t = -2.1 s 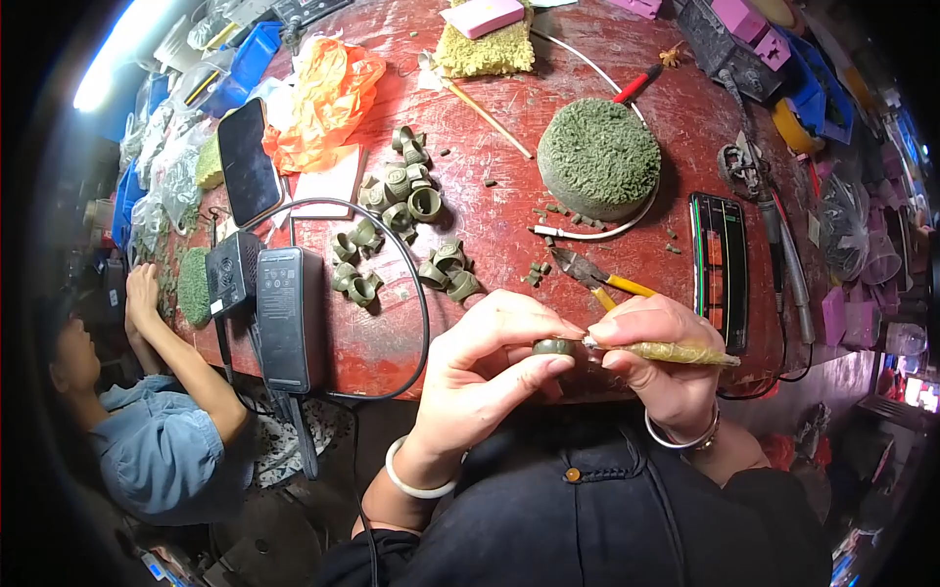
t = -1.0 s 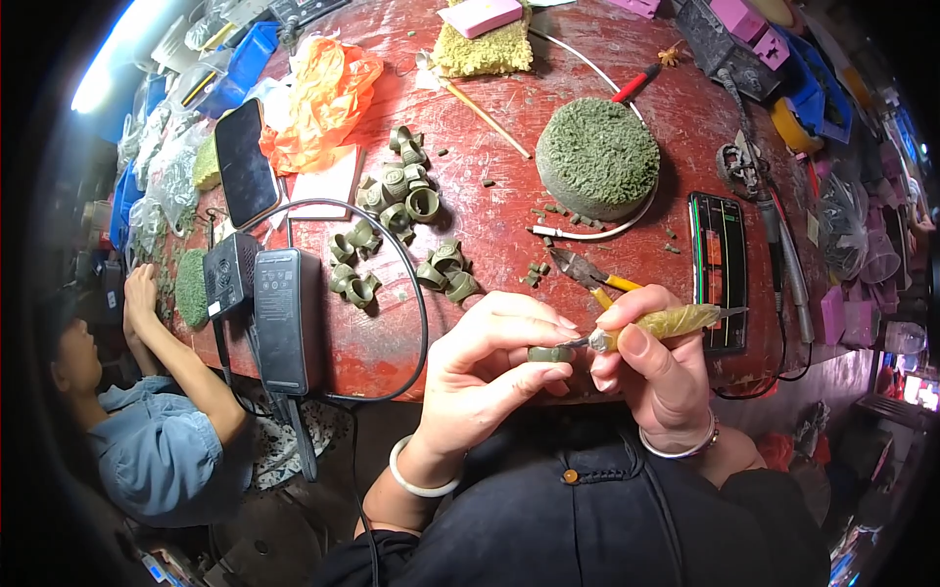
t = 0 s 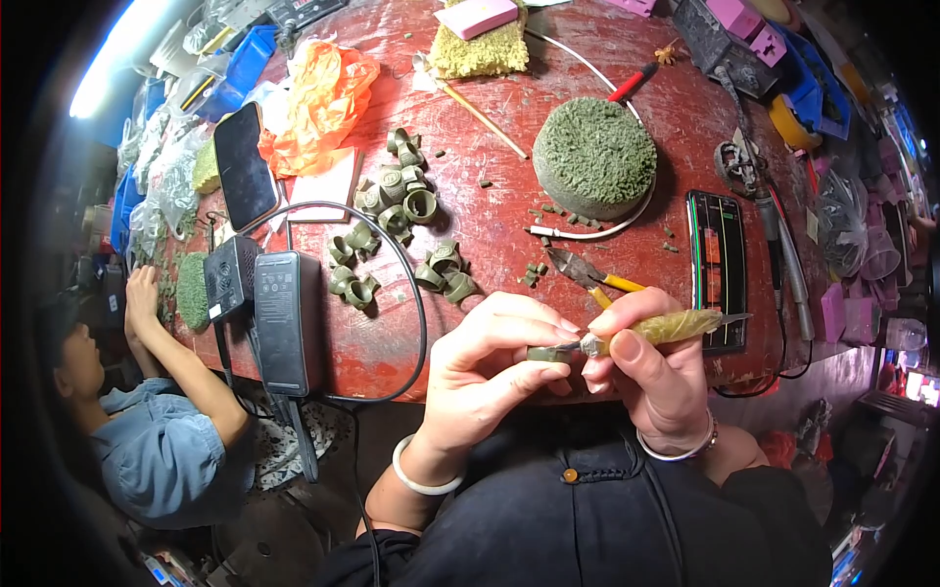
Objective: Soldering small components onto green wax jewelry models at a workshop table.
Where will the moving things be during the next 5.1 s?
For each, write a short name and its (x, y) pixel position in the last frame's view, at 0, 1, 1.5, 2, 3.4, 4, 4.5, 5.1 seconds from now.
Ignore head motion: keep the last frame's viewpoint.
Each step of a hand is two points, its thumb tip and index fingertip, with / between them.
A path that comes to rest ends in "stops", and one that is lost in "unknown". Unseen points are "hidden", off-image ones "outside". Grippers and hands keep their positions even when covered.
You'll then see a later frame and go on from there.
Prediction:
yellow-wrapped carving tool: (661, 329) (664, 336) (668, 363) (656, 414) (664, 346) (670, 358) (664, 339) (672, 367)
right hand: (621, 339)/(602, 327) (621, 349)/(604, 334) (602, 375)/(600, 349) (576, 398)/(583, 381) (598, 363)/(600, 339) (602, 373)/(603, 347) (601, 360)/(599, 333) (599, 388)/(601, 360)

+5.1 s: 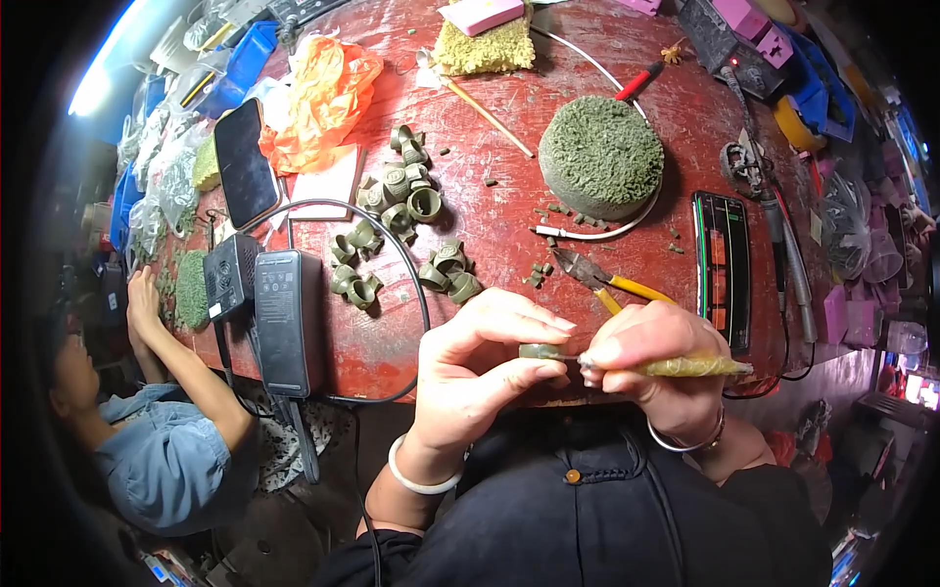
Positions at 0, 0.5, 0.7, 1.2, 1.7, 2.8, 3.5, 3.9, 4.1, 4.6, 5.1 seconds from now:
yellow-wrapped carving tool: (673, 367) (668, 350) (671, 362) (666, 354) (694, 300) (678, 325) (678, 335) (675, 343) (678, 339) (683, 331) (674, 345)
green wax ring model: (542, 352) (543, 353) (546, 347) (546, 348) (538, 343) (546, 324) (543, 327) (545, 329) (544, 329) (547, 330) (538, 331)
left hand: (552, 373)/(550, 340) (554, 374)/(553, 338) (555, 368)/(554, 332) (553, 365)/(555, 333) (552, 363)/(548, 345) (560, 356)/(556, 337) (556, 351)/(550, 335) (554, 356)/(550, 337) stops
right hand: (600, 387)/(601, 360) (597, 367)/(600, 344) (597, 379)/(599, 352) (598, 378)/(593, 355) (668, 300)/(650, 280) (638, 328)/(618, 311) (630, 338)/(618, 317) (620, 351)/(609, 330) (628, 345)/(617, 320) (640, 340)/(625, 317) (598, 365)/(603, 336)

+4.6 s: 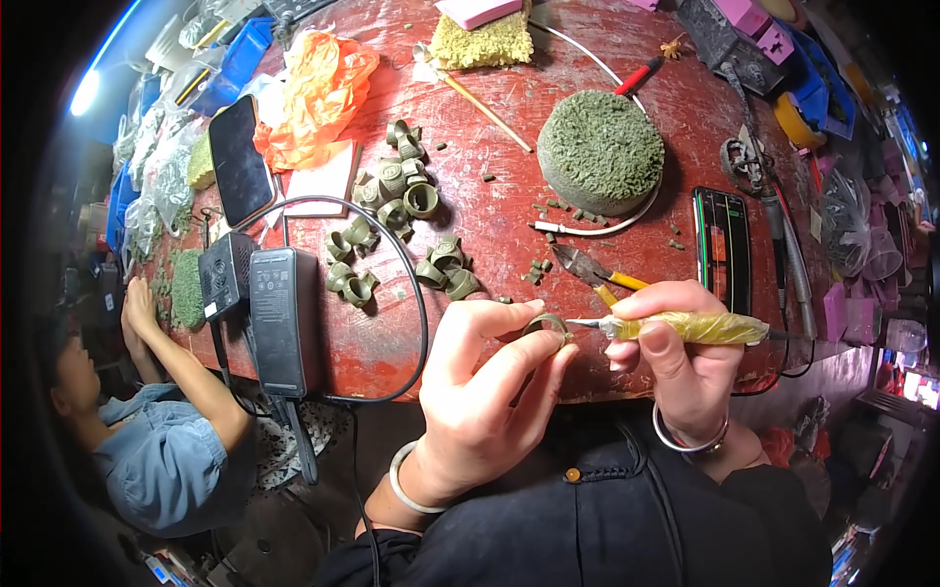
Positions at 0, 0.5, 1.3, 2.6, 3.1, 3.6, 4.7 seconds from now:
yellow-wrapped carving tool: (686, 329) (676, 343) (679, 355) (672, 320) (654, 338) (672, 338) (667, 350)
green wax ring model: (546, 327) (537, 328) (545, 324) (513, 339) (513, 353) (479, 324) (586, 324)
left hand: (555, 354)/(551, 334) (557, 360)/(553, 341) (548, 358)/(550, 335) (462, 297)/(525, 313) (469, 301)/(519, 334) (449, 318)/(498, 324) (591, 359)/(564, 299)
right hand: (642, 338)/(626, 315) (599, 363)/(604, 333) (609, 368)/(615, 333) (623, 327)/(621, 300) (588, 357)/(574, 329) (606, 351)/(597, 318) (632, 373)/(629, 319)

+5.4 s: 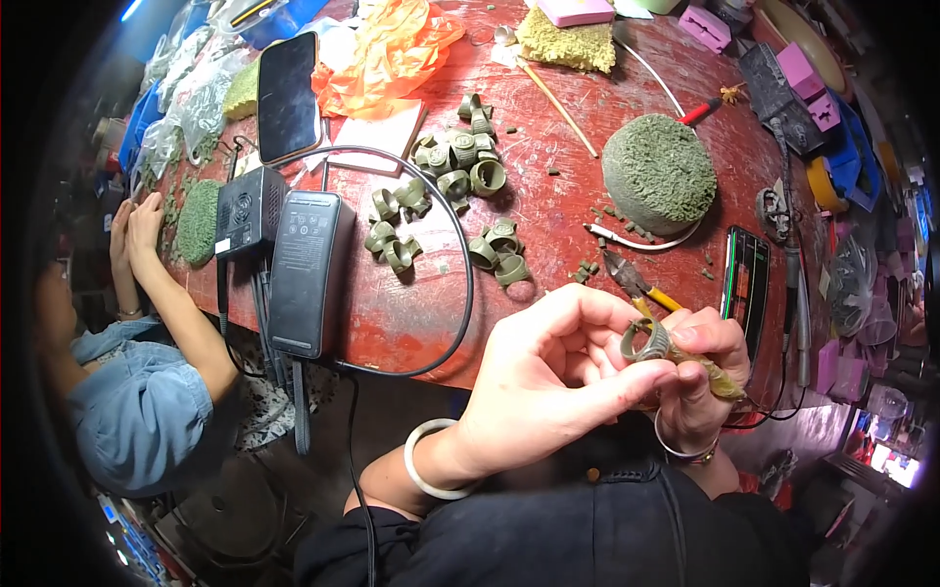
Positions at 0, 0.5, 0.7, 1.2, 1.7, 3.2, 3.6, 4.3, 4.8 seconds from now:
yellow-wrapped carving tool: (702, 370) (705, 366) (724, 353) (697, 381) (684, 387) (671, 381) (674, 381) (804, 312) (775, 370)
green wax ring model: (645, 342) (638, 344) (592, 321) (564, 326) (571, 327) (562, 324) (555, 321) (550, 331) (548, 332)
dark-handled soldering iron: (792, 257) (792, 257) (792, 257) (792, 257) (792, 257) (792, 257) (792, 257) (795, 261) (767, 319)
left hand: (648, 379)/(636, 323) (645, 376)/(637, 322) (595, 347)/(601, 310) (564, 357)/(576, 305) (573, 356)/(577, 308) (565, 353)/(568, 306) (558, 351)/(563, 306) (547, 360)/(553, 301) (539, 354)/(556, 312)
right hand: (680, 379)/(681, 340) (695, 358)/(677, 334) (719, 350)/(697, 312) (631, 386)/(649, 340) (620, 363)/(635, 338) (607, 360)/(625, 333) (612, 375)/(628, 340) (797, 272)/(806, 265) (758, 327)/(772, 306)

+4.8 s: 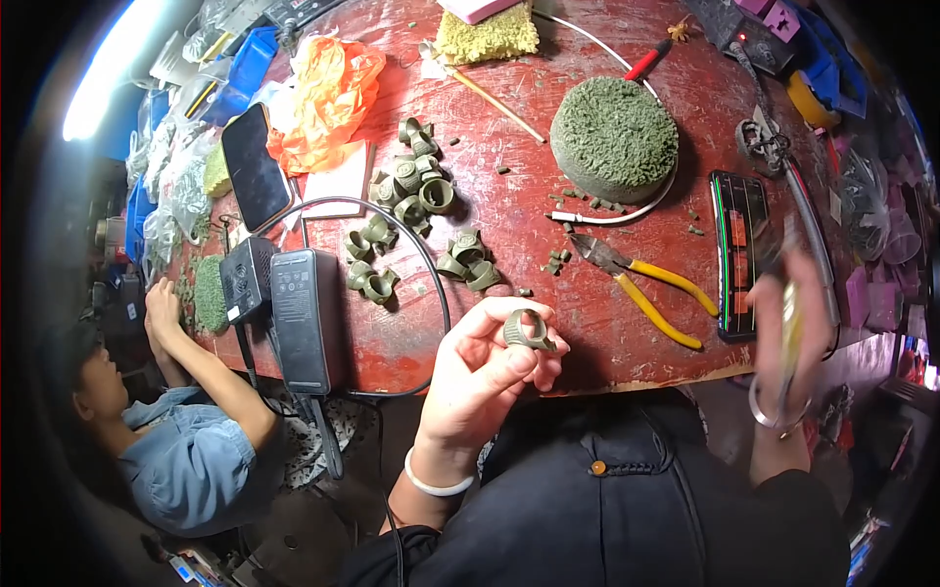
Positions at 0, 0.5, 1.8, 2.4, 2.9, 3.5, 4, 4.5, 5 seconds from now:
yellow-wrapped carving tool: (790, 323) (693, 374) (679, 378) stops
dark-handled soldering iron: (773, 267) (638, 342) (619, 348) stops
left hand: (517, 354)/(533, 308) (511, 345)/(531, 318) (499, 359)/(515, 319) unknown
right hand: (763, 278)/(775, 251) (640, 368)/(658, 336) (626, 373)/(641, 345) stops

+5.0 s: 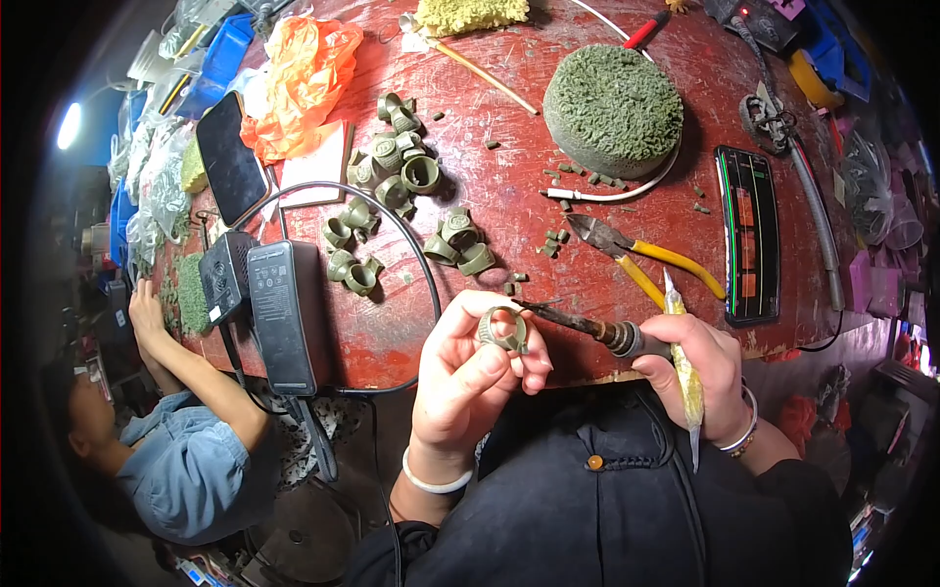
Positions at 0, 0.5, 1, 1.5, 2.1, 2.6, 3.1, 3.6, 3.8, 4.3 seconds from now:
yellow-wrapped carving tool: (684, 370) (685, 370) (700, 366) (699, 364) (701, 363) (706, 361) (705, 359) (703, 360) (702, 360) (805, 302)
dark-handled soldering iron: (624, 339) (625, 339) (647, 325) (647, 323) (650, 318) (658, 314) (656, 314) (654, 315) (653, 316) (801, 225)
small bunch of green wax rings: hidden hidden hidden hidden (520, 299) (482, 316) (470, 319) (475, 321) (453, 333) hidden
left hand: (486, 355)/(507, 309) (488, 356)/(506, 307) (496, 359)/(516, 302) (493, 316)/(467, 294) (531, 328)/(512, 314) (432, 288)/(471, 251) (430, 271)/(463, 302) (438, 276)/(479, 286) (426, 304)/(461, 277) (446, 264)/(444, 248)
right hand: (628, 365)/(647, 335) (629, 364)/(648, 334) (642, 353)/(662, 321) (642, 351)/(663, 320) (646, 347)/(665, 318) (655, 343)/(669, 321) (655, 342)/(668, 321) (654, 344)/(669, 320) (651, 343)/(665, 321) (766, 241)/(790, 230)

